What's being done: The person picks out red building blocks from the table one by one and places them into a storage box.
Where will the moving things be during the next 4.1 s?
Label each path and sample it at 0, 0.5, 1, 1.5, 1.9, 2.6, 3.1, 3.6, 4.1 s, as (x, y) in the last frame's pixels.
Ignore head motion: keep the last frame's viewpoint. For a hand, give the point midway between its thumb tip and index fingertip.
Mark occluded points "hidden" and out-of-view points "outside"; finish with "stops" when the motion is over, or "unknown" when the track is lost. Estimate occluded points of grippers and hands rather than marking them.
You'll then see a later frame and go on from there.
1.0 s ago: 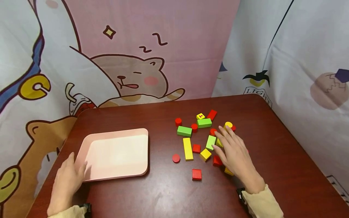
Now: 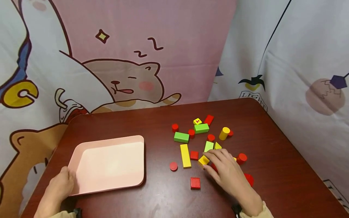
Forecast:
red cube block: (195, 183) (195, 183) (195, 183) (194, 184) (194, 183) (184, 180) (177, 175) (167, 172) (159, 170)
right hand: (206, 163) (195, 180) (193, 186) (193, 185) (192, 185) (182, 181) (174, 176) (166, 173) (158, 171)

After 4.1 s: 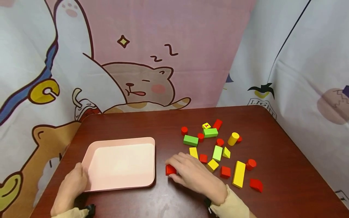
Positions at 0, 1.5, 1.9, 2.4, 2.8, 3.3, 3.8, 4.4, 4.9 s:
red cube block: (171, 170) (147, 168) (145, 172) stops
right hand: (169, 171) (146, 169) (144, 173) (145, 175) (145, 176) (153, 169) (173, 159) (183, 166) (183, 172)

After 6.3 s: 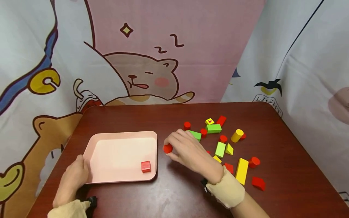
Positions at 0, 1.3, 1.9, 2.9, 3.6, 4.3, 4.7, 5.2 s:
short red cylinder block: (167, 148) (131, 137) (129, 143) stops
right hand: (169, 149) (133, 138) (131, 143) (131, 143) (143, 133) (185, 144) (208, 150) (208, 156)

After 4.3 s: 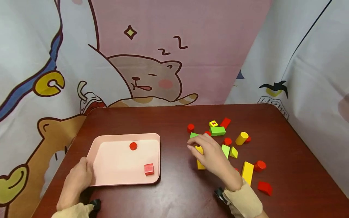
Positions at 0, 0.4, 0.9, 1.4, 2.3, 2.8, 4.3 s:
red square block: (209, 158) (209, 158) (209, 158) (209, 158) (209, 158) (208, 153) (148, 145)
right hand: (189, 147) (213, 153) (212, 159) (211, 161) (210, 160) (209, 154) (149, 148)

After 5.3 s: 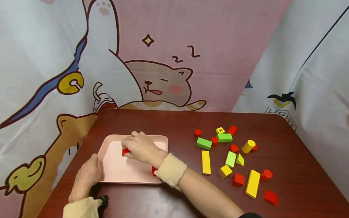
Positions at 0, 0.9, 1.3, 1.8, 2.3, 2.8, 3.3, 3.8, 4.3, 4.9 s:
red square block: (126, 152) (112, 168) (113, 168) (112, 169) (114, 166) stops
right hand: (127, 154) (114, 168) (115, 169) (116, 170) (118, 166) (133, 166) (165, 163) (190, 172) (213, 177) (234, 179)

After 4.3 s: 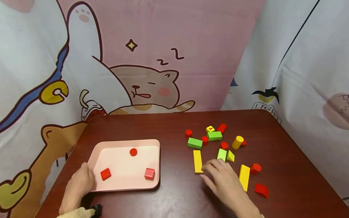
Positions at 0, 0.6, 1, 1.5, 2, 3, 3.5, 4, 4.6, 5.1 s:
red cube block: (229, 176) (229, 176) (231, 176) (232, 175) (231, 175) (208, 163) (183, 157) (167, 156) (146, 153) (133, 153)
right hand: (204, 175) (225, 175) (230, 176) (232, 175) (232, 176) (208, 165) (182, 158) (167, 156) (145, 154) (131, 154)

